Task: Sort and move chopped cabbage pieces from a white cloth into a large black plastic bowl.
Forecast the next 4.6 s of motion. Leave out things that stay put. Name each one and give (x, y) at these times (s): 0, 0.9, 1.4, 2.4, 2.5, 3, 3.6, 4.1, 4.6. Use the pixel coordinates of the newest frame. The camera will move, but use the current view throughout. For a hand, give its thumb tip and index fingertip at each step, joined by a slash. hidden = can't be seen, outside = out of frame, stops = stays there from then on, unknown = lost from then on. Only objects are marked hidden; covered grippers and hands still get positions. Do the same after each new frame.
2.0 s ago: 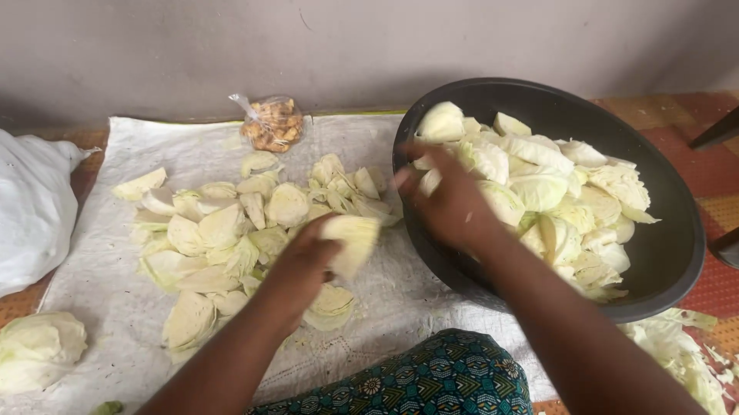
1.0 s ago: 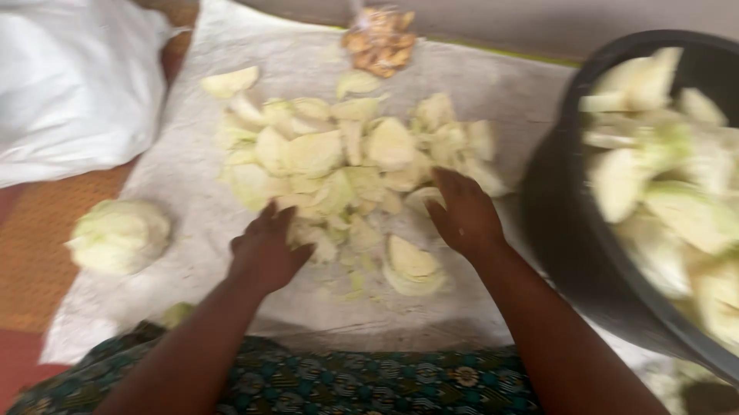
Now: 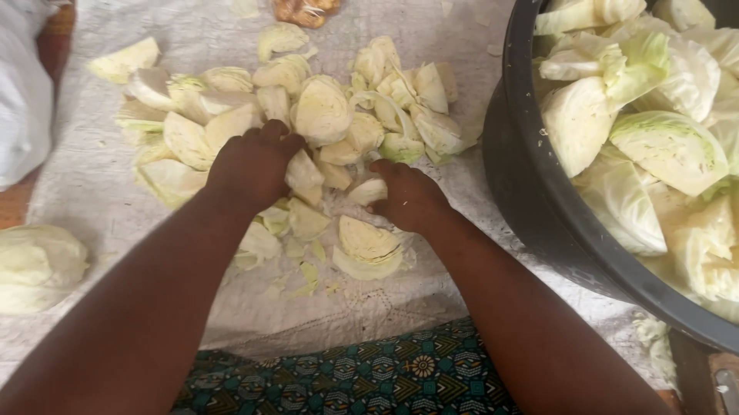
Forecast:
layered cabbage chunk: (304, 175) (299, 145) (296, 143) (711, 78) (695, 153) (695, 153) hidden hidden hidden
white cabbage wedge: (368, 191) (384, 182) (376, 175) outside outside outside hidden hidden hidden
layered cabbage wedge: (368, 247) (368, 247) (368, 247) (368, 247) (368, 247) (368, 247) (368, 247) (358, 242) (386, 227)
left hand: (286, 187)/(297, 139) (305, 171)/(280, 121) (308, 166)/(279, 130) (648, 109)/(668, 8) (639, 191)/(677, 77) (644, 202)/(650, 85) (257, 249)/(230, 205) (303, 257)/(306, 212) (303, 223)/(312, 214)
right hand: (369, 209)/(375, 165) (378, 200)/(391, 165) (372, 191)/(386, 159) outside outside outside (554, 220)/(542, 170) (359, 268)/(369, 220) (394, 255)/(395, 214)

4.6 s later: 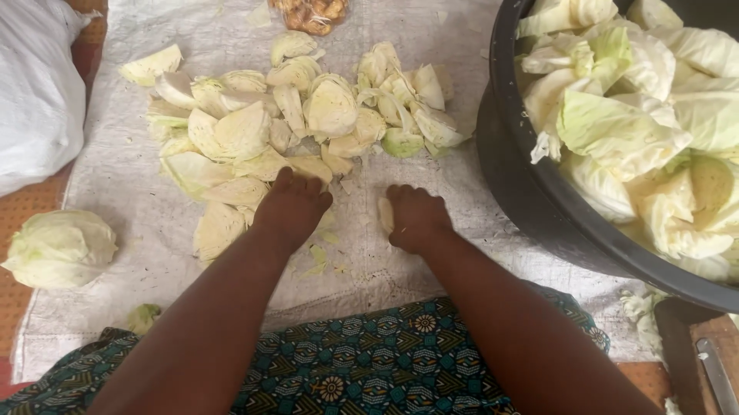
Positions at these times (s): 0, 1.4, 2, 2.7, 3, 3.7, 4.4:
layered cabbage wedge: (387, 214) (398, 182) outside outside hidden hidden hidden
pointed cabbage wedge: hidden (300, 208) outside (656, 45) hidden hidden hidden
left hand: (309, 210)/(317, 203) (329, 225)/(305, 205) (679, 52)/outside (538, 57)/outside (170, 135)/(142, 119) (132, 134)/(135, 129) (208, 239)/(190, 205)
right hand: (395, 240)/(395, 202) (372, 206)/(403, 165) outside outside (715, 112)/(713, 104) (235, 250)/(229, 220) (262, 221)/(266, 216)

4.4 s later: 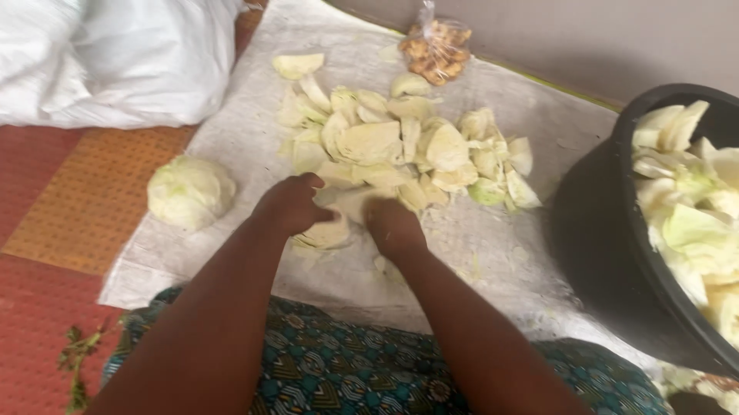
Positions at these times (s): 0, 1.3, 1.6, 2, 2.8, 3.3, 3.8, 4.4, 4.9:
handful of cabbage scraps: hidden (421, 269) (417, 275) outside hidden hidden hidden hidden hidden
small greenish cabbage piece: hidden (419, 228) (419, 228) (419, 228) (419, 228) (413, 230) (470, 247) outside outside
short cabbage wedge: hidden (430, 198) (430, 198) (430, 198) (430, 198) (421, 196) (471, 195) (650, 207) (729, 122)
left hand: (336, 222)/(321, 186) (406, 268)/(386, 240) (415, 275)/(411, 285) outside (417, 186)/(422, 175) (405, 190)/(414, 181) (462, 222)/(456, 181) (633, 237)/(596, 182) (695, 139)/(673, 104)
right hand: (372, 221)/(373, 218) (428, 281)/(438, 244) (416, 288)/(418, 270) outside (485, 178)/(481, 179) (421, 242)/(415, 215) (477, 258)/(477, 229) outside outside

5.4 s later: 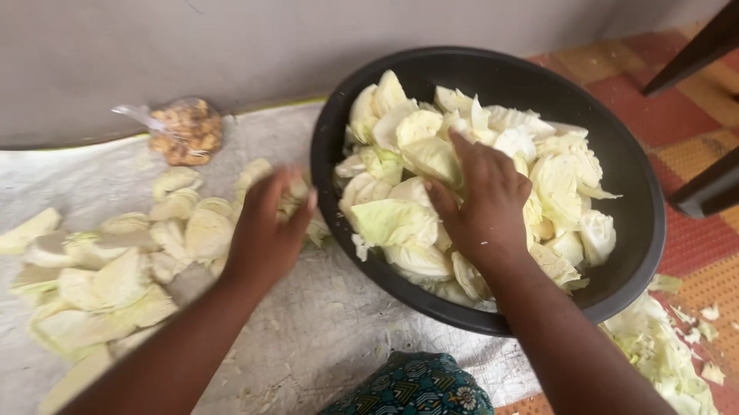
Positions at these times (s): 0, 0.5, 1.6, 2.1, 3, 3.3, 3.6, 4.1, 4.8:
long white cabbage wedge: (143, 349) (143, 349) (140, 347) (70, 353) outside outside outside (116, 380) outside
handful of cabbage shreds: hidden hidden hidden hidden hidden hidden hidden (233, 321) (343, 296)
left hand: (311, 199)/(295, 172) (106, 398)/(102, 379) outside/(9, 324) (17, 332)/(47, 320) outside outside outside outside/(107, 367) outside
right hand: (430, 188)/(452, 139) (480, 110)/(491, 88) (162, 363)/(153, 333) (67, 324)/(87, 315) (147, 367)/(158, 360) (158, 334)/(139, 319) (206, 314)/(205, 305) (233, 340)/(228, 313) (342, 288)/(342, 281)

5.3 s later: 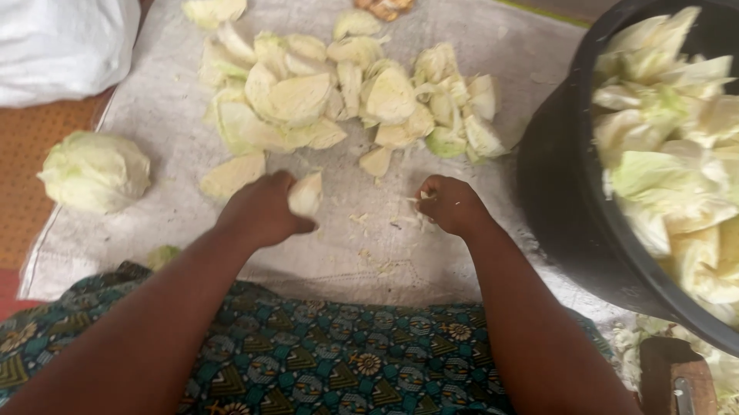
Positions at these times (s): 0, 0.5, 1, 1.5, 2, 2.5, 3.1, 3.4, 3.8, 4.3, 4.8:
long white cabbage wedge: (306, 195) (305, 177) (304, 179) (305, 185) (298, 182) (291, 172) (556, 154) outside stops
handful of cabbage shreds: (423, 203) (432, 204) (387, 183) (408, 172) (421, 187) (354, 218) outside outside hidden hidden hidden
small triangular cabbage piece: (375, 161) (375, 161) (370, 161) (349, 165) (349, 165) (349, 165) (349, 165) (349, 165) (349, 165) (331, 174) (355, 168)
left hand: (313, 231)/(290, 188) (323, 210)/(288, 172) (324, 212)/(287, 169) (329, 215)/(293, 173) (321, 212)/(283, 171) (316, 196)/(281, 174) outside outside/(709, 5) (340, 118)/(336, 116) (314, 154)/(314, 136) (352, 169)/(338, 148)
right hand: (414, 208)/(421, 201) (426, 214)/(430, 199) (387, 192)/(381, 165) (415, 178)/(404, 154) (422, 192)/(420, 183) (358, 225)/(355, 212) outside outside (688, 62)/(708, 37) (323, 181)/(341, 167) (337, 186)/(358, 162)

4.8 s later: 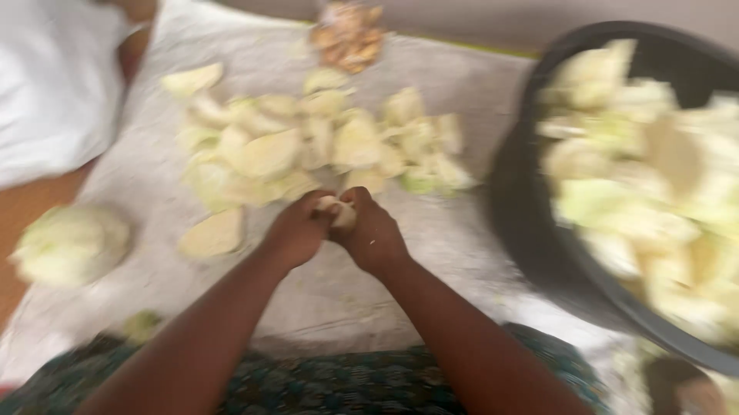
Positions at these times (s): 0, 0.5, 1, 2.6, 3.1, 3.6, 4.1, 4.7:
small triangular cabbage piece: (341, 212) outside outside outside hidden hidden hidden hidden
bunch of cabbage pieces: hidden hidden hidden (446, 172) (446, 172) (446, 172) (425, 166) (411, 190)
left hand: (339, 213)/(324, 192) (644, 233)/(640, 160) (610, 270)/(639, 233) unknown
right hand: (323, 232)/(344, 205) (733, 207)/outside outside outside outside/(559, 386) (471, 278)/(473, 257) (435, 192)/(471, 146) (395, 229)/(410, 176)

